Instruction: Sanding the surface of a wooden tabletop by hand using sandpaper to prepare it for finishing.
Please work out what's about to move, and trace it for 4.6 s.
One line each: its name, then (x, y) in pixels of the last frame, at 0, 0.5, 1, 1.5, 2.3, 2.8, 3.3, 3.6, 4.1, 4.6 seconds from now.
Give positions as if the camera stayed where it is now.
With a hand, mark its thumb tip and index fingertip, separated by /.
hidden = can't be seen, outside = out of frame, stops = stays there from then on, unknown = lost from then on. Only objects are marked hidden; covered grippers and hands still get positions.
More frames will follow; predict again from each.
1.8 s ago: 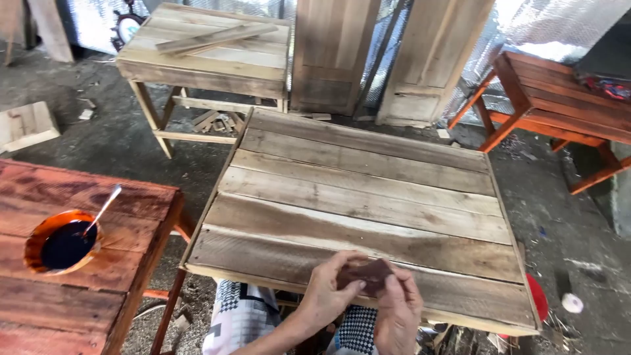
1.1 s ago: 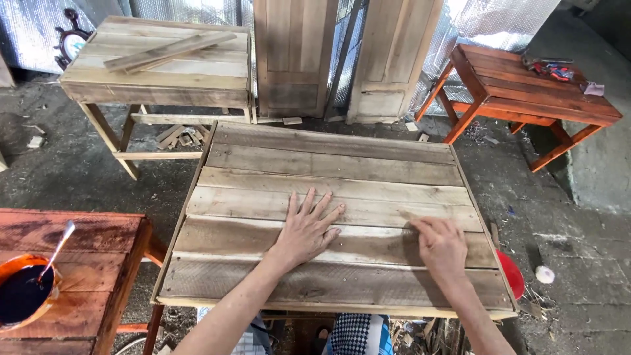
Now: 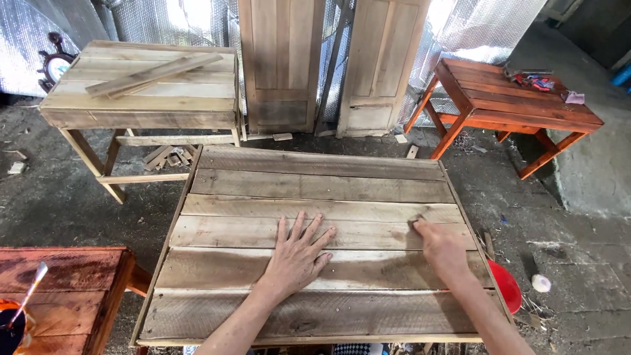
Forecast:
small piece of brown sandpaper: (417, 221) (451, 213) (417, 206) (426, 198) (409, 181) (413, 170) (399, 166) (390, 163) (377, 159) (351, 156)
left hand: (331, 256)/(335, 229) (330, 252)/(319, 223) (338, 237)/(324, 204) stops
right hand: (421, 230)/(415, 224) (462, 223)/(451, 214) (422, 213)/(410, 206) (435, 209)/(421, 201) (417, 191)/(405, 187) (422, 180)/(412, 174) (410, 169)/(403, 170) (415, 168)/(402, 164) (385, 167)/(373, 157) (365, 164)/(350, 155)

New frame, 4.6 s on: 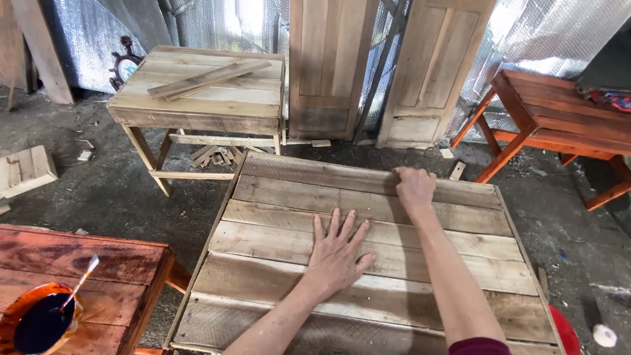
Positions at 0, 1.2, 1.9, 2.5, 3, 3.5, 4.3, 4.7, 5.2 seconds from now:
small piece of brown sandpaper: (397, 173) (343, 170) (460, 207) (476, 239) (502, 228) (509, 228) (500, 208) (496, 193) (509, 217)
left hand: (376, 257)/(369, 222) (375, 259)/(368, 226) (350, 247)/(347, 237) (373, 259)/(372, 231) (374, 259)/(374, 231) stops
right hand: (412, 183)/(396, 171) (352, 175)/(338, 173) (453, 217)/(442, 212) (490, 252)/(476, 242) (512, 240)/(498, 233) (523, 241)/(507, 234) (517, 221)/(502, 214) (512, 204)/(494, 192) (525, 233)/(509, 223)

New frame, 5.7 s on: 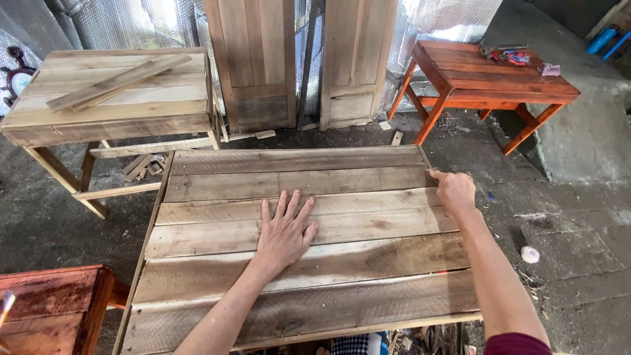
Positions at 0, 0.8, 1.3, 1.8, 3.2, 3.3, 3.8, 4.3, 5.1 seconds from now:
small piece of brown sandpaper: (432, 174) (448, 206) (441, 194) (447, 204) (478, 266) (470, 254) (492, 300) (487, 300) (458, 306)
left hand: (315, 228)/(312, 202) (315, 228)/(312, 202) (423, 249)/(412, 220) (428, 259)/(413, 216) (426, 255)/(414, 217) (426, 254)/(413, 217) (428, 252)/(416, 214) (427, 252)/(413, 213) (409, 281)/(405, 243)
right hand: (446, 181)/(433, 176) (464, 217)/(449, 208) (453, 203)/(442, 199) (463, 214)/(449, 205) (497, 286)/(478, 273) (487, 271)/(471, 258) (514, 319)/(492, 303) (508, 316)/(488, 296) (471, 331)/(456, 307)

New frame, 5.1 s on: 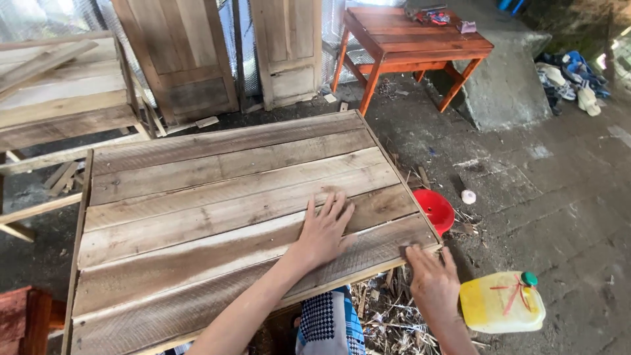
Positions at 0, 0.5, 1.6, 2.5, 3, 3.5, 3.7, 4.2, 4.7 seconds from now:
small piece of brown sandpaper: (407, 251) (382, 211) (383, 198) (355, 210) (366, 191) (375, 196) (379, 197) (360, 208) (357, 208)
left hand: (361, 239)/(354, 205) (244, 330)/(217, 271) stops
right hand: (420, 270)/(406, 253) (388, 209)/(377, 212) (391, 206)/(383, 195) (366, 213)/(350, 205) (370, 188)/(358, 188) (375, 209)/(367, 201) (389, 205)/(378, 195) (370, 220)/(355, 205) (363, 215)/(356, 209)

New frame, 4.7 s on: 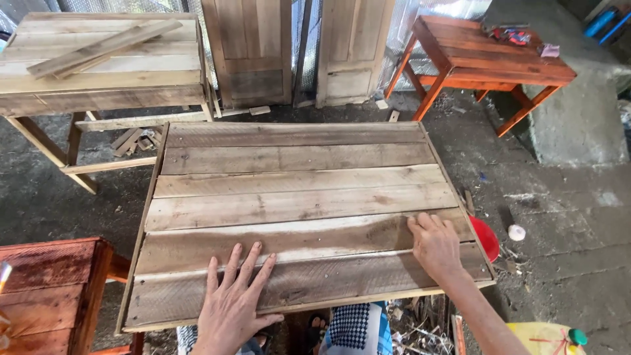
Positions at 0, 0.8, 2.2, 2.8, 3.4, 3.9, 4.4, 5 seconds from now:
small piece of brown sandpaper: (411, 221) (390, 226) (437, 221) (355, 260) (345, 287) (409, 230) (377, 234) (392, 230)
left hand: (282, 320)/(275, 255) (282, 319)/(273, 255) (285, 320)/(273, 254) (293, 327)/(272, 256) (332, 289)/(330, 288) (331, 285)/(317, 249) stops
right hand: (416, 229)/(409, 221) (404, 233)/(389, 226) (445, 231)/(436, 219) (364, 267)/(352, 258) (341, 293)/(339, 279) (409, 233)/(408, 222) (392, 249)/(374, 235) (418, 249)/(387, 228)

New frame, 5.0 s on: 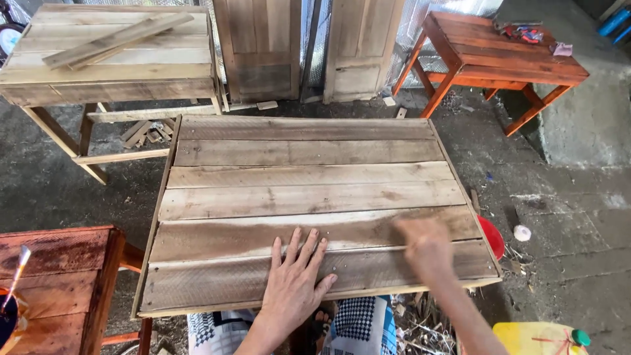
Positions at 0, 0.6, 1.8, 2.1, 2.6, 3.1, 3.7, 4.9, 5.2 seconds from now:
small piece of brown sandpaper: (397, 225) (367, 230) (467, 228) (457, 228) (431, 226) (433, 227) (416, 225) (384, 230) (378, 235)
left hand: (335, 276)/(325, 240) (334, 275)/(325, 239) (391, 268)/(383, 229) (396, 262)/(391, 225) (314, 311)/(315, 256) (304, 307)/(289, 258) (181, 232)/(150, 208) (176, 210)/(169, 207) (173, 212)/(165, 210)
right hand: (423, 244)/(393, 223) (379, 240)/(362, 232) (475, 230)/(479, 226) (461, 227)/(465, 220) (432, 231)/(428, 217) (424, 226)/(431, 216) (417, 228)/(416, 218) (400, 239)/(384, 235) (392, 245)/(378, 243)

